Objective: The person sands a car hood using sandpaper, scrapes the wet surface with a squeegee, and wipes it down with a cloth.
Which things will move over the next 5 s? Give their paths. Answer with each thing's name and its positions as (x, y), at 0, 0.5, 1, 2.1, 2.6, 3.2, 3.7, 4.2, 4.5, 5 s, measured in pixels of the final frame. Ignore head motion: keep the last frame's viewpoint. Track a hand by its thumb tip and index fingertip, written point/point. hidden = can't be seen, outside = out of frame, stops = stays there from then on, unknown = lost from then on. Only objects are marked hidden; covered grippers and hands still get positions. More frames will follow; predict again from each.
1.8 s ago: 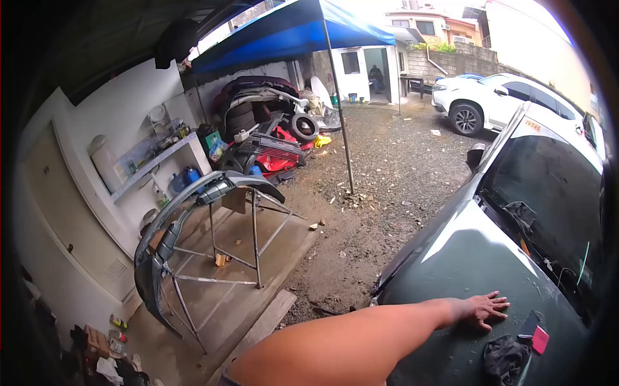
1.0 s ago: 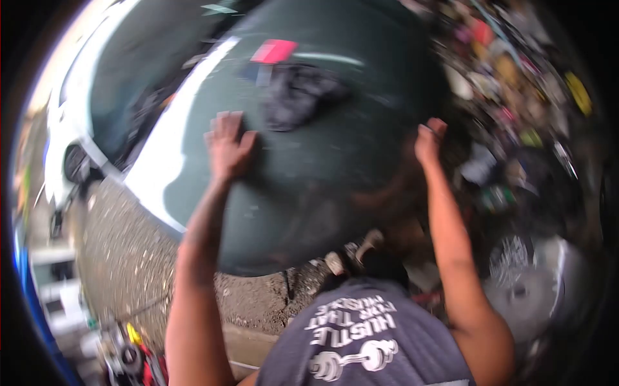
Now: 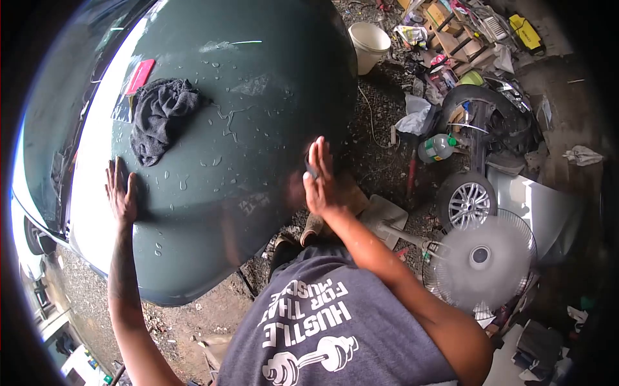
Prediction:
dark sandpaper pad: (312, 169) (332, 121) (335, 111) (332, 170) (331, 157) (309, 161) (326, 114) (317, 94) (321, 79) (306, 106)
right hand: (312, 158)/(324, 130) (323, 129)/(334, 104) (329, 114)/(342, 95) (326, 165)/(339, 140) (324, 160)/(338, 134) (307, 152)/(317, 122) (319, 120)/(321, 94) (309, 98)/(319, 76) (314, 83)/(314, 66) (301, 102)/(302, 79)

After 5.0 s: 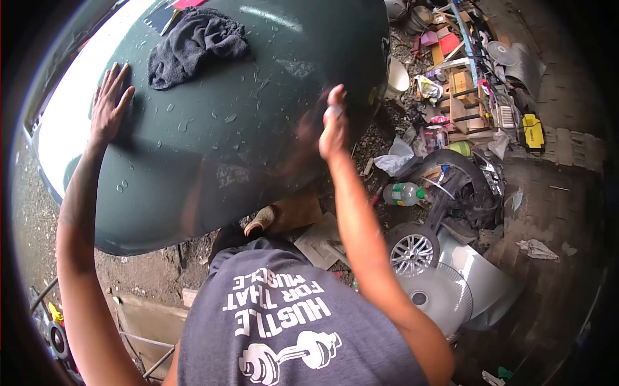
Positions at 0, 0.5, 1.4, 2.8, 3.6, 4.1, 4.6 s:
dark sandpaper pad: (333, 110) (330, 120) (357, 82) (347, 104) (364, 91) (362, 101) (347, 130)
right hand: (333, 105)/(341, 85) (329, 115)/(336, 91) (351, 85)/(354, 68) (340, 106)/(346, 82) (363, 91)/(362, 78) (360, 105)/(365, 89) (349, 121)/(358, 102)

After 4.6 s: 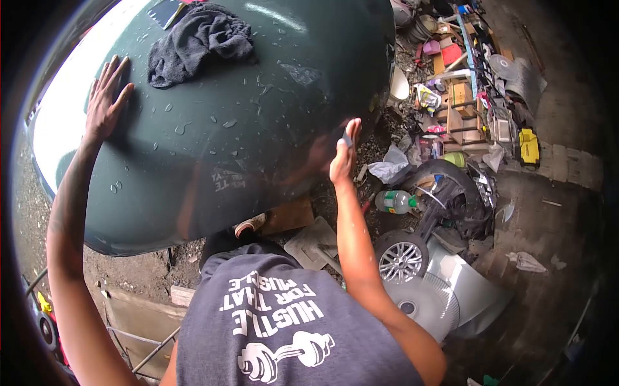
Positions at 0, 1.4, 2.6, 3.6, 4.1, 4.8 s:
dark sandpaper pad: (346, 140) hidden hidden hidden (365, 108) (360, 93)
right hand: (349, 131)/(359, 112) (350, 99)/(366, 91) (344, 118)/(356, 101) (357, 116)/(367, 102) (361, 105)/(372, 95) (354, 98)/(365, 83)

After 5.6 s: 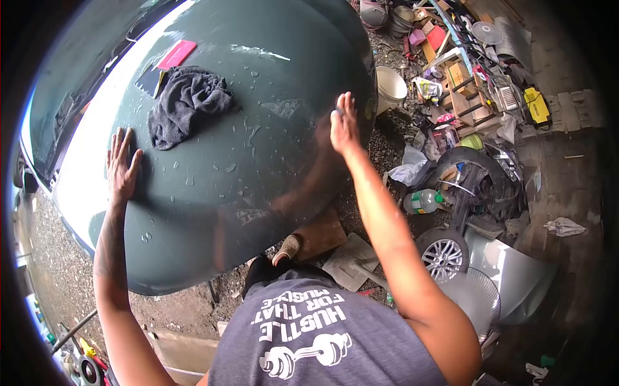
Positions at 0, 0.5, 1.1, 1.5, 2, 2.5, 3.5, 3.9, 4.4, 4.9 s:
dark sandpaper pad: (339, 112) (324, 150) (358, 112) (359, 114) (327, 169) (343, 151) (358, 127) (349, 145) (345, 166) (366, 113)
right hand: (332, 118)/(340, 98) (323, 141)/(337, 118) (354, 107)/(362, 95) (351, 116)/(360, 102) (328, 164)/(340, 140) (345, 143)/(353, 122) (358, 123)/(363, 105) (352, 133)/(358, 113) (345, 162)/(351, 136) (361, 115)/(366, 103)

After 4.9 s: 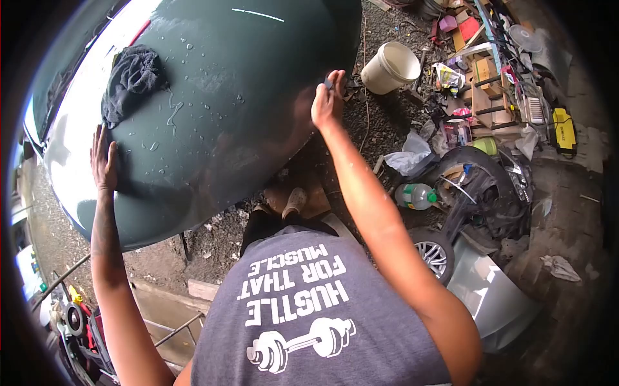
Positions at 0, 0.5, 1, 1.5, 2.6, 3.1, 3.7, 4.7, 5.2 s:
dark sandpaper pad: (328, 86) (323, 84) (318, 82) (314, 80) (296, 111) (277, 125) (273, 102) (271, 72) (305, 67)
left hand: (112, 142)/(103, 124) (109, 138)/(102, 122) (132, 98)/(131, 76) (113, 142)/(103, 125) (115, 143)/(103, 124) stops
right hand: (317, 88)/(333, 73) (298, 92)/(323, 78) (292, 81)/(318, 71) (307, 82)/(327, 66) (295, 101)/(314, 78) (271, 120)/(294, 91) (266, 98)/(286, 73) (259, 79)/(275, 54) (292, 62)/(311, 47)

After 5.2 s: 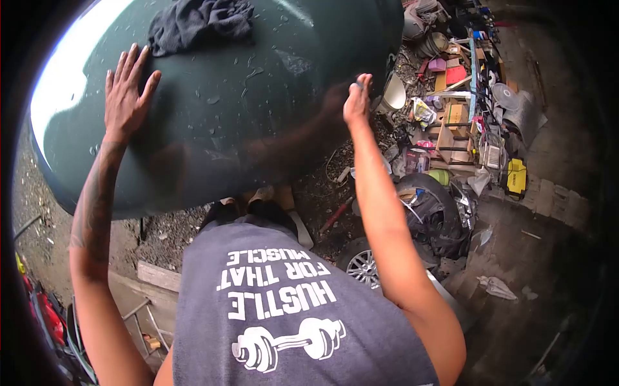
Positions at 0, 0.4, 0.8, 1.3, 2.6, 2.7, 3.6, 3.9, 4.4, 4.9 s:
dark sandpaper pad: (359, 86) (342, 107) (350, 121) (332, 141) (281, 170) (284, 150) (300, 145) hidden hidden hidden
dark gray cloth: (200, 22) (200, 22) (200, 22) (200, 22) (179, 36) (203, 46) (193, 37) (199, 40) stops
right hand: (356, 79)/(367, 71) (340, 102)/(356, 91) (347, 118)/(360, 109) (332, 136)/(345, 119) (204, 57)/(184, 23) (228, 62)/(211, 33) (218, 35)/(199, 19) (222, 35)/(203, 20) stops

